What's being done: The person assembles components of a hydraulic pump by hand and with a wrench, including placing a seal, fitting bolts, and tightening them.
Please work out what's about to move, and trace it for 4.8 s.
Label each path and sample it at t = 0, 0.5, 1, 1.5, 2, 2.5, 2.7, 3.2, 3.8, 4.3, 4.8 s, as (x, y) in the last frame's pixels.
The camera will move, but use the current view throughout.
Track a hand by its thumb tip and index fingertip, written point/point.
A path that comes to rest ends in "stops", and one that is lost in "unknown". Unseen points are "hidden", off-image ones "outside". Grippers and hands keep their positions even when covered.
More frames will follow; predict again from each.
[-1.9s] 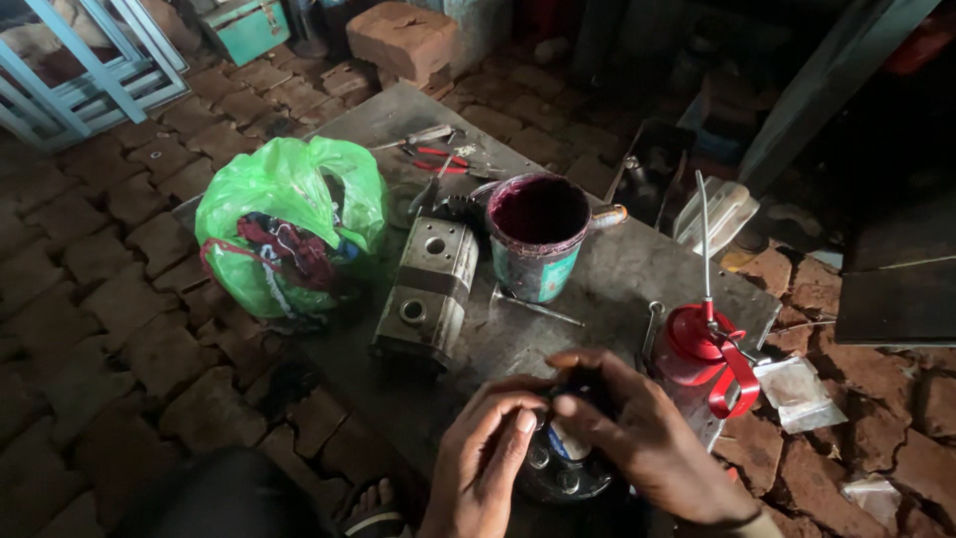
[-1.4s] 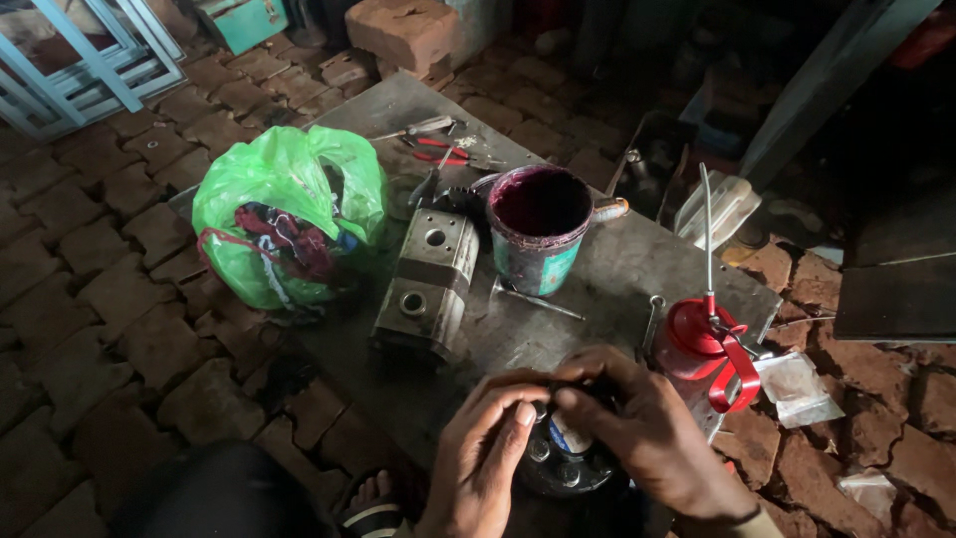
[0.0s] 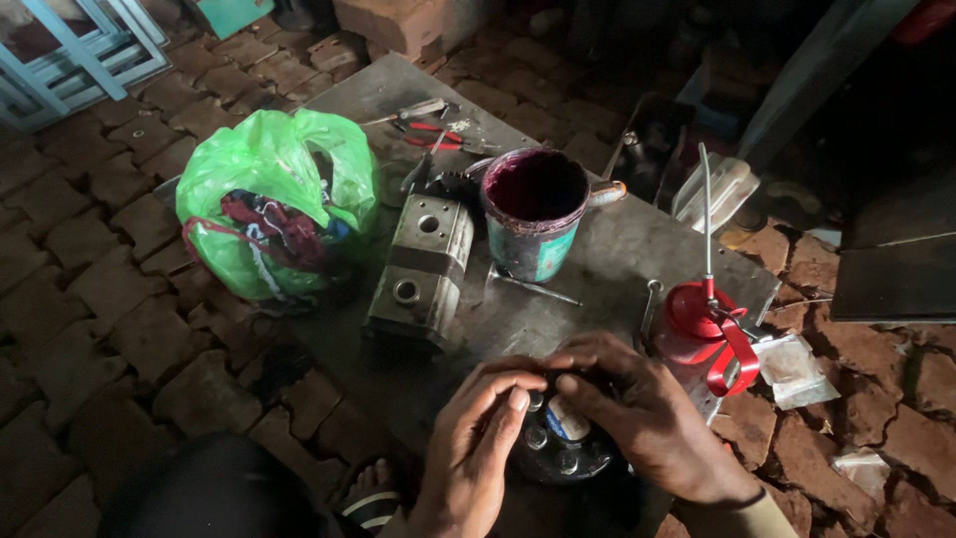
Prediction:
left hand: (525, 399)/(540, 389) (522, 392)/(536, 386) (525, 399)/(539, 383) (524, 392)/(537, 385) (519, 391)/(529, 386) (519, 388)/(528, 385) (537, 410)/(527, 381) (530, 403)/(533, 372) (534, 409)/(524, 378) stops

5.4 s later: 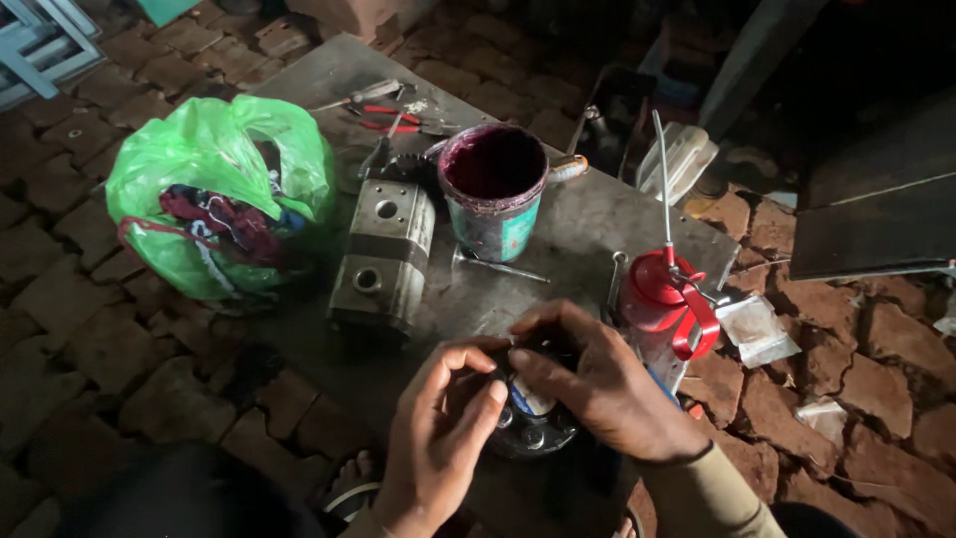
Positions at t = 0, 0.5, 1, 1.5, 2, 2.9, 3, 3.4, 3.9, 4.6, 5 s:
long steel ring wrench: (611, 296) (611, 296) (611, 296) (611, 296) (611, 296) (625, 354) (640, 352) (689, 326) (679, 347) (663, 418) (648, 406)
left hand: (499, 388)/(493, 371) (508, 388)/(498, 356) (501, 388)/(499, 374) (505, 390)/(498, 376) (507, 392)/(511, 365) (501, 384)/(499, 372) (496, 383)/(504, 371) (503, 387)/(499, 372) (499, 389)/(489, 363) (503, 384)/(507, 355) (490, 381)/(501, 361)
right hand: (523, 365)/(521, 346) (532, 365)/(522, 346) (527, 368)/(519, 350) (519, 364)/(515, 353) (626, 381)/(637, 346) (612, 384)/(604, 375) (656, 371)/(636, 371) (772, 341)/(765, 320) (793, 397)/(790, 376) (760, 454)/(731, 434) (691, 438)/(668, 402)

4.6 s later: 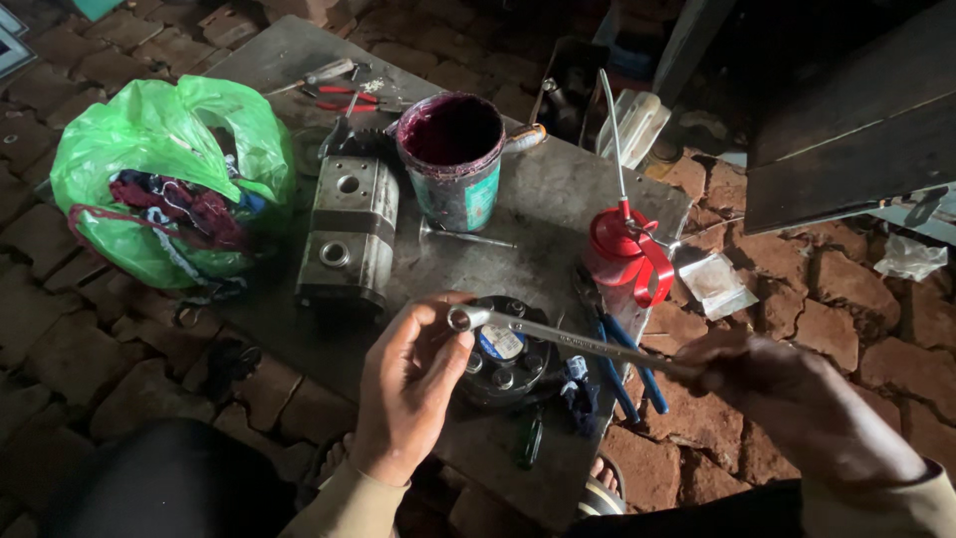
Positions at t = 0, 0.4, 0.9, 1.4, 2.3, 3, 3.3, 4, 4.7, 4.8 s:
long steel ring wrench: (620, 354) (607, 342) (616, 323) (583, 318) (554, 326) (519, 488) (474, 493) (615, 504) (540, 455) (489, 457)
left hand: (468, 334)/(471, 308) (454, 331)/(465, 313) (457, 327)/(467, 310) (462, 315)/(469, 309) (463, 323)/(475, 302) (458, 321)/(485, 311) (444, 316)/(474, 308) (461, 314)/(490, 304) (457, 323)/(483, 310) (460, 323)/(479, 302)
right hand: (712, 383)/(686, 368) (649, 375)/(627, 344) (664, 322)/(644, 309) (637, 291)/(622, 271) (658, 305)/(656, 265) (725, 513)/(649, 467) (549, 500)/(526, 461) (662, 400)/(591, 385) (579, 449)/(528, 429) (527, 482)/(494, 441)

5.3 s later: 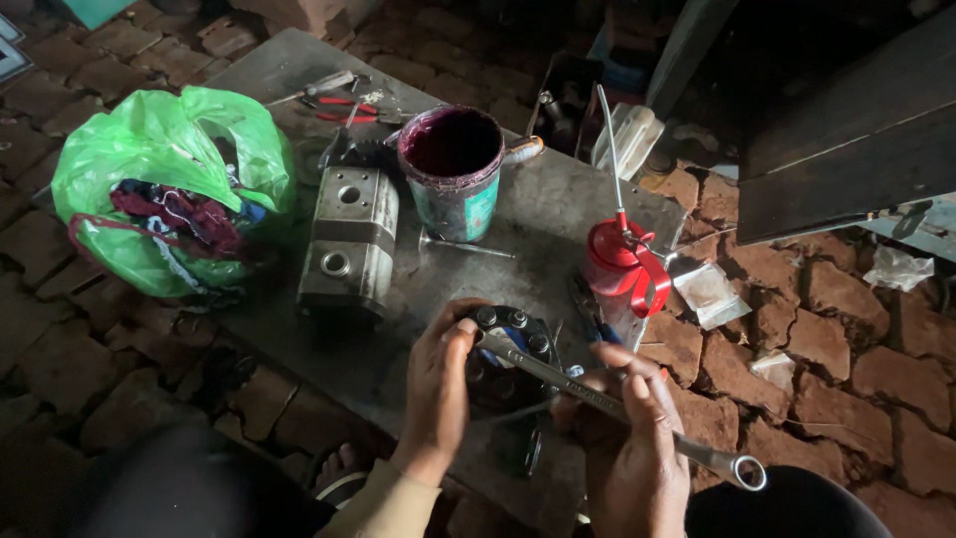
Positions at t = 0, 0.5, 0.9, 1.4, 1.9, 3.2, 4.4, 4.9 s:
long steel ring wrench: (609, 405) (520, 423) (602, 350) (596, 294) (603, 332) (670, 365) (672, 369) (675, 468)
left hand: (467, 327)/(493, 313) (460, 321)/(490, 308) (461, 318)/(492, 305) (466, 319)/(494, 306) (464, 321)/(490, 302) (537, 366)/(496, 306) (544, 363)/(500, 300) (541, 358)/(496, 300)
right hand: (646, 385)/(603, 357) (553, 477)/(500, 434) (634, 345)/(586, 306) (657, 295)/(606, 267) (621, 324)/(586, 322) (694, 352)/(661, 353) (694, 361)/(647, 341) (670, 453)/(627, 429)

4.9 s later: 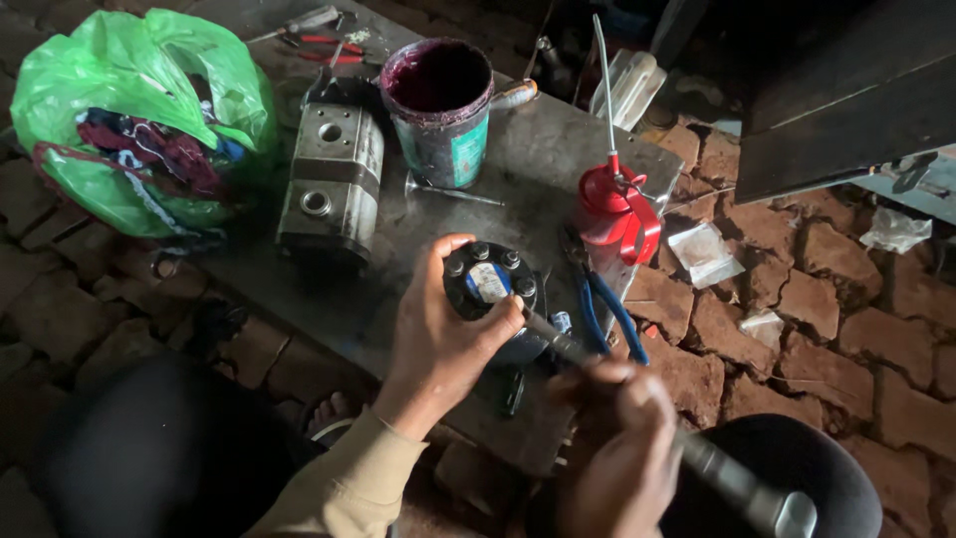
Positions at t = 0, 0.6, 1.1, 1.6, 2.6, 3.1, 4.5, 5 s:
long steel ring wrench: (650, 409) (668, 369) (662, 363) (601, 423) (633, 396) (652, 397) (649, 348) (650, 311)
left hand: (518, 300)/(473, 240) (518, 306)/(479, 245) (516, 298)/(472, 236) (510, 302)/(465, 242) (527, 323)/(436, 241) (522, 323)/(446, 248) (524, 323)/(470, 247) (516, 332)/(459, 252)
right hand: (646, 395)/(605, 373) (656, 352)/(610, 340) (656, 343)/(608, 335) (610, 405)/(567, 380) (633, 376)/(585, 371) (653, 377)/(607, 369) (650, 325)/(618, 332) (659, 288)/(640, 300)

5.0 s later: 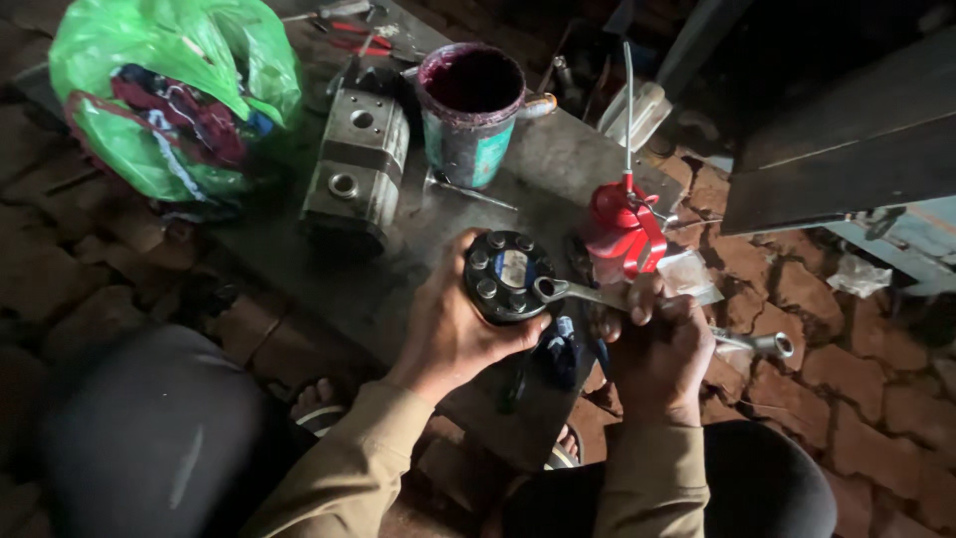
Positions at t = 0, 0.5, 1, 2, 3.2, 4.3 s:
long steel ring wrench: (662, 317) (582, 408) (664, 371) (670, 360) (677, 345) (675, 338)
right hand: (672, 297)/(654, 306) (613, 405)/(542, 391) (664, 346)/(635, 353) (674, 334)/(632, 341) (678, 319)/(645, 331) (675, 303)/(640, 318)

